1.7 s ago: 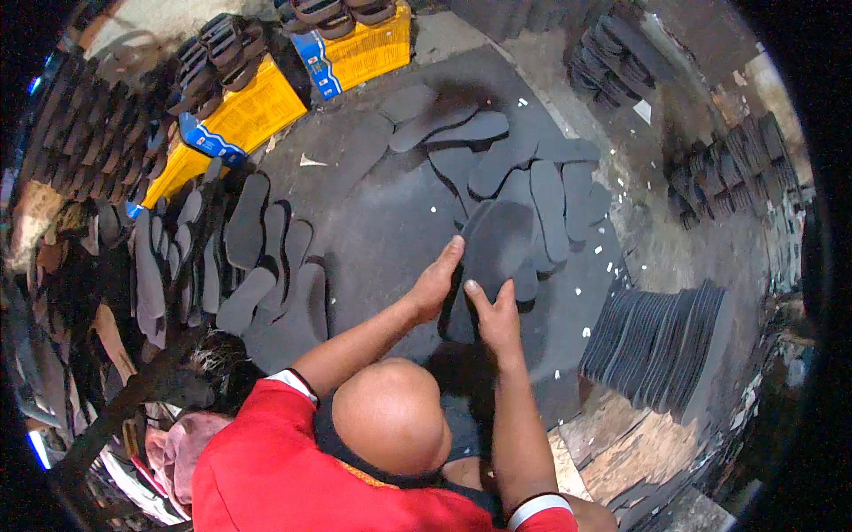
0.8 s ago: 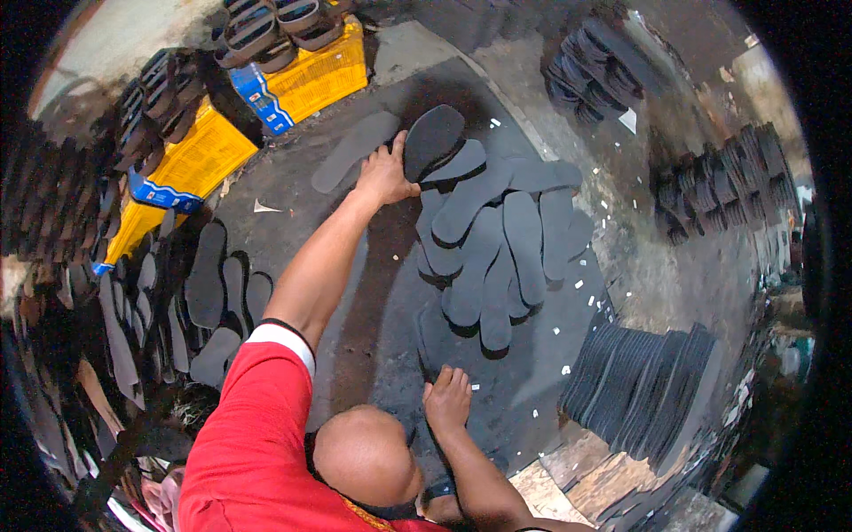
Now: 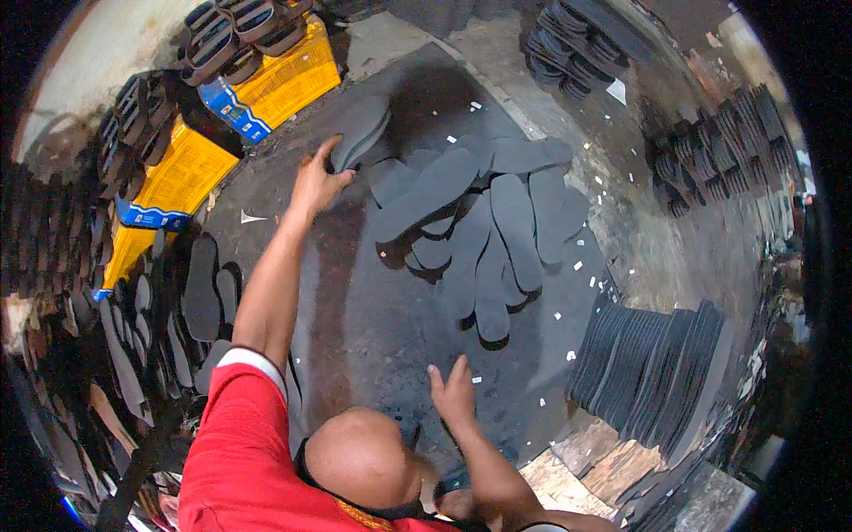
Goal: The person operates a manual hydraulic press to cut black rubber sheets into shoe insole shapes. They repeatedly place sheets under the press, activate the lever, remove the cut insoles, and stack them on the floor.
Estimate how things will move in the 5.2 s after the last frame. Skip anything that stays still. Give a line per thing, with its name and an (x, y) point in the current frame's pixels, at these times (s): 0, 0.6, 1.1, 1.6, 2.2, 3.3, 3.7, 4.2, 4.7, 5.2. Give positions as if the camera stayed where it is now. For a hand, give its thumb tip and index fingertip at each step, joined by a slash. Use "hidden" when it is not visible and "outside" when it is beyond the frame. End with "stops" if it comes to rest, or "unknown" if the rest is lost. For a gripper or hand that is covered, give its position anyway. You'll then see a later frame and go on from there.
stack of black rubber insoles: (459, 346) (557, 328) (546, 324) (545, 321) (558, 318) (546, 343) stops
small bunch of black insoles: (362, 130) (452, 179) (465, 156) (472, 169) (415, 188) (408, 173) (455, 240) (458, 235) (419, 209) (427, 211)
few black rubber insoles: (515, 233) (515, 233) (515, 233) (515, 233) (515, 233) (515, 233) (515, 233) (522, 227) (510, 198) (507, 168)
black rubber insole: (465, 259) (465, 259) (465, 259) (465, 259) (465, 259) (465, 259) (456, 292) hidden hidden hidden
left hand: (360, 177)/(345, 141) (421, 221)/(405, 170) (451, 171)/(442, 158) (466, 189)/(435, 155) (425, 211)/(378, 192) (394, 209)/(376, 171) (455, 256)/(427, 238) (461, 263)/(422, 235) (416, 253)/(390, 218) (418, 255)/(389, 222)
right hand: (436, 370)/(459, 357) (524, 344)/(564, 349) (521, 349)/(551, 353) (524, 343)/(558, 346) (525, 345)/(576, 337) (508, 316)/(533, 306) (464, 295)/(498, 276) (526, 248)/(540, 250) (500, 233)/(533, 217) (536, 181)/(526, 138)

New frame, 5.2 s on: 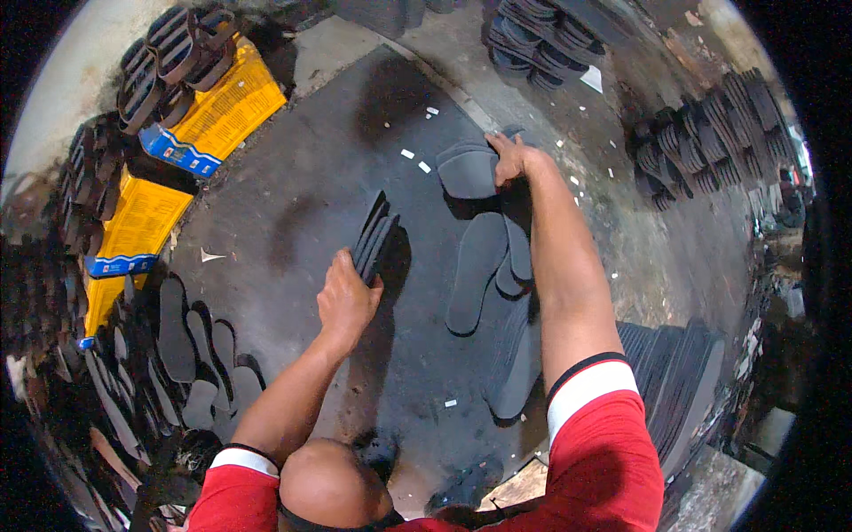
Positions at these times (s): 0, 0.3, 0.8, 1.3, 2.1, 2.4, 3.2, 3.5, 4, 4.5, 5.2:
stack of black rubber insoles: (516, 359) (516, 359) (516, 359) (516, 359) (516, 359) (516, 359) (516, 359) (553, 344) (544, 340) (431, 340) (400, 352)
small bunch of black insoles: (375, 237) (371, 239) (380, 236) (384, 234) (488, 256) (470, 251) (382, 270) (514, 360) hidden hidden hidden
few black rubber insoles: (469, 170) (464, 171) (469, 168) (438, 152) hidden hidden hidden hidden hidden hidden hidden
black rubber insole: (518, 243) (518, 243) (518, 243) (518, 243) (583, 234) (650, 323) (516, 460) hidden hidden hidden hidden
left hand: (377, 278)/(342, 247) (375, 284)/(345, 252) (377, 283)/(351, 249) (379, 280)/(355, 247) (480, 295)/(441, 266) (488, 302)/(440, 253) (394, 317)/(351, 276) (528, 369)/(505, 318) (506, 314)/(493, 321) (416, 355)/(359, 311) (372, 383)/(329, 329)
right hand: (501, 182)/(488, 134) (504, 185)/(487, 134) (511, 183)/(495, 131) (451, 185)/(477, 152) (526, 215)/(567, 238) (568, 294)/(615, 282) (470, 370)/(517, 353) (553, 351)/(562, 339) (569, 357)/(575, 338) (489, 364)/(490, 342) (427, 385)/(488, 344)

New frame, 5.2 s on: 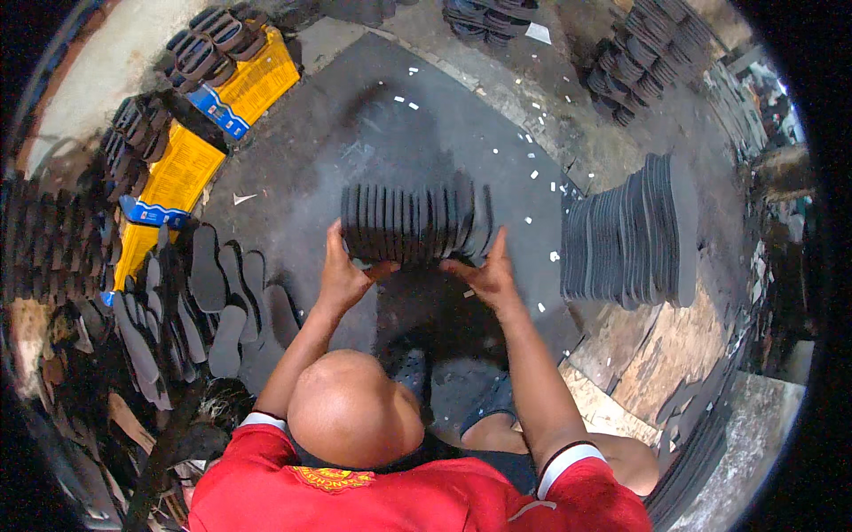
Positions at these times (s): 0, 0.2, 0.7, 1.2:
stack of black rubber insoles: (415, 223) (412, 225) (397, 215) (405, 236)
left hand: (394, 262)/(355, 218) (391, 265)/(356, 223) (380, 253)/(346, 235) (427, 271)/(374, 223)
right hand: (444, 262)/(489, 218) (440, 267)/(486, 220) (436, 252)/(472, 228) (441, 250)/(465, 235)

